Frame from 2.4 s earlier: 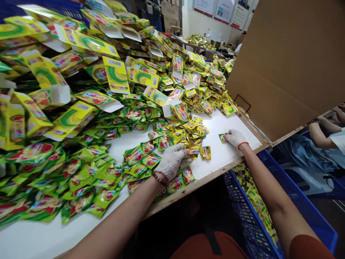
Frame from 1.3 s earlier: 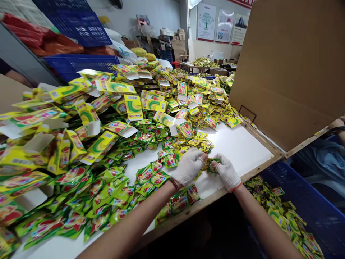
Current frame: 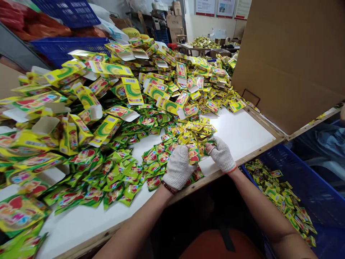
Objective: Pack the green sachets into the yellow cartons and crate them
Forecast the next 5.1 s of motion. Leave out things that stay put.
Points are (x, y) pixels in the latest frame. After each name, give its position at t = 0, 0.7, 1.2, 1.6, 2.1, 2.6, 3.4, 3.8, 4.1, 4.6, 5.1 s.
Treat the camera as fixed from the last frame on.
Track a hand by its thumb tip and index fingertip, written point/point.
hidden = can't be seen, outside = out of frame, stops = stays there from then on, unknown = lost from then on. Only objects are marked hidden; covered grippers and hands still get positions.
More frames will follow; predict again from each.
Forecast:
yellow carton: (193, 155) (201, 158) (200, 158) (205, 162) (205, 164) (205, 165) (206, 165) outside hidden hidden hidden
bunch of green and yellow sachets: (209, 146) (208, 153) (203, 155) hidden hidden hidden hidden hidden hidden hidden hidden
bunch of green and yellow sachets: hidden hidden hidden hidden hidden hidden hidden (213, 151) (212, 148) (198, 152) (195, 157)
left hand: (193, 159)/(188, 150) (198, 162)/(196, 151) (204, 161)/(198, 148) (203, 161)/(200, 150) (203, 157)/(199, 147) (203, 160)/(203, 151) (202, 158)/(205, 157) (175, 148)/(173, 144) (184, 146)/(177, 145) (196, 152)/(195, 148) (195, 159)/(194, 159)
right hand: (205, 144)/(206, 143) (208, 152)/(207, 155) (203, 159)/(206, 164) (210, 155)/(210, 149) (208, 151)/(205, 151) (207, 154)/(206, 153) (211, 158)/(208, 156) (223, 144)/(223, 147) (213, 151)/(213, 145) (200, 148)/(205, 151) (197, 153)/(193, 151)

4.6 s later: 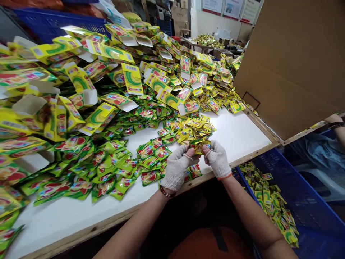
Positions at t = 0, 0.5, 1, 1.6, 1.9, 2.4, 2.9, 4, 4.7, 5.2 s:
yellow carton: (99, 118) (99, 118) (138, 131) (179, 145) (187, 154) (194, 160) (197, 160) (202, 162) stops
bunch of green and yellow sachets: (198, 150) (194, 154) (198, 154) (198, 154) (203, 153) (204, 152) (205, 155) hidden hidden hidden
left hand: (197, 149)/(195, 145) (195, 156)/(193, 156) unknown
right hand: (201, 145)/(204, 149) (197, 151)/(193, 148) (198, 152)/(198, 150) (197, 149)/(197, 149) (202, 149)/(202, 149) (202, 151)/(202, 152) (204, 154)/(205, 151) (206, 150)/(205, 152) (204, 151)/(201, 152) (211, 153)/(208, 150)

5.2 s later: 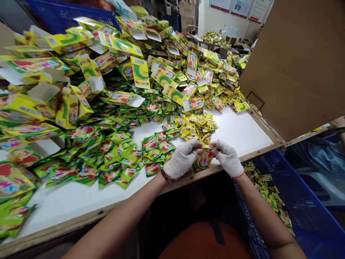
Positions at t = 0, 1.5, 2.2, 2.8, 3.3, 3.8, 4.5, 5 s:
yellow carton: (125, 99) (125, 99) (125, 99) (135, 98) (190, 146) (193, 152) (196, 159) (198, 156)
bunch of green and yellow sachets: hidden (194, 139) (197, 142) (198, 144) (201, 144) (197, 141) hidden hidden
left hand: (201, 149)/(202, 147) (192, 133)/(188, 133) (195, 140)/(194, 141) (136, 107)/(139, 97) (191, 150)/(189, 141) (191, 155)/(194, 146) (196, 149)/(198, 140) (197, 150)/(191, 142)
right hand: (213, 149)/(211, 146) (199, 134)/(205, 137) (196, 141)/(198, 134) (195, 142)/(196, 140) (201, 139)/(203, 138) (199, 145)/(195, 145) (193, 154)/(190, 156) (202, 148)/(204, 142)

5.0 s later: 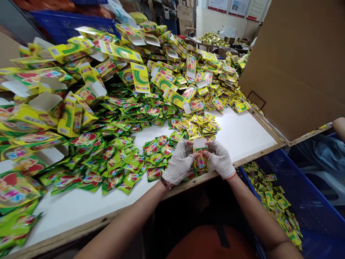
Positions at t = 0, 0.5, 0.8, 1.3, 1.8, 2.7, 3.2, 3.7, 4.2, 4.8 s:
yellow carton: (200, 159) (200, 161) (199, 163) (199, 162) (318, 232) hidden hidden hidden hidden hidden
bunch of green and yellow sachets: hidden hidden hidden hidden (193, 134) (193, 142) (192, 145) (192, 148) (195, 141) (193, 150)
left hand: (199, 153)/(192, 145) (200, 153)/(193, 144) (200, 155)/(197, 145) (197, 153)/(200, 152) (181, 124)/(179, 121) (187, 136)/(181, 140) (189, 143)/(188, 139) (197, 148)/(191, 145) (193, 140)/(185, 139) (193, 144)/(189, 142)
right hand: (204, 151)/(205, 145) (202, 148)/(201, 146) (202, 150)/(200, 149) (205, 155)/(201, 154) (195, 132)/(191, 130) (196, 137)/(200, 139) (196, 142)/(199, 143) (196, 142)/(198, 143) (200, 138)/(203, 144) (193, 144)/(192, 139)

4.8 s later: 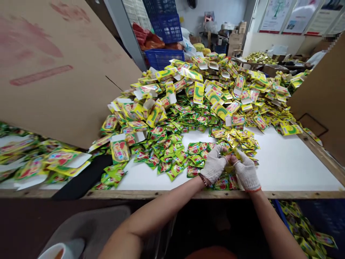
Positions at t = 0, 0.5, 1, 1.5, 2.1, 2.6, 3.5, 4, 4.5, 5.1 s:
yellow carton: (154, 116) (155, 114) (219, 163) (224, 162) (227, 168) (229, 166) (244, 172) (246, 175) (247, 176) (278, 192)
bunch of green and yellow sachets: (230, 161) (228, 161) (238, 160) (248, 162) (239, 165) (240, 164) hidden hidden hidden hidden
left hand: (232, 156)/(228, 153) (163, 116)/(151, 111) (222, 160)/(218, 163) (225, 165)/(225, 155) (223, 171)/(227, 161) (226, 170)/(228, 158) (243, 166)/(239, 156) (244, 169)/(237, 159) (245, 173)/(246, 165) (233, 158)/(236, 155)
right hand: (232, 156)/(230, 151) (229, 158)/(229, 152) (240, 156)/(236, 149) (249, 157)/(245, 154) (238, 165)/(237, 165) (239, 166)/(239, 168) (255, 165)/(254, 161) (250, 163)/(248, 158) (249, 167)/(245, 167) (289, 168)/(273, 166)

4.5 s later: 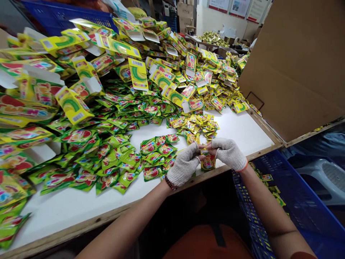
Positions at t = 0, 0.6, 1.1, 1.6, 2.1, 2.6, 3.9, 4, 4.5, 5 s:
yellow carton: (208, 159) (233, 164) hidden hidden hidden hidden hidden hidden hidden hidden
yellow carton: (74, 106) (74, 106) (74, 106) (74, 106) (74, 106) (74, 106) (74, 106) (74, 106) (160, 141) (188, 154)
bunch of green and yellow sachets: hidden hidden (192, 139) (198, 144) (197, 146) (200, 151) (200, 150) (199, 151) (199, 148) (210, 147)
left hand: (205, 157)/(206, 149) (193, 145)/(196, 141) (176, 139)/(177, 136) (187, 134)/(181, 131) (195, 142)/(192, 137) (199, 144)/(196, 147) (161, 122)/(157, 122) (128, 112)/(111, 102) (147, 138)/(151, 132) (189, 157)/(189, 145)
right hand: (208, 150)/(205, 151) (238, 141)/(227, 142) (192, 143)/(191, 137) (201, 139)/(202, 135) (199, 142)/(200, 142) (203, 146)/(198, 147) (196, 149)/(197, 147) (196, 150)/(196, 147) (196, 150)/(194, 143) (207, 144)/(205, 140)

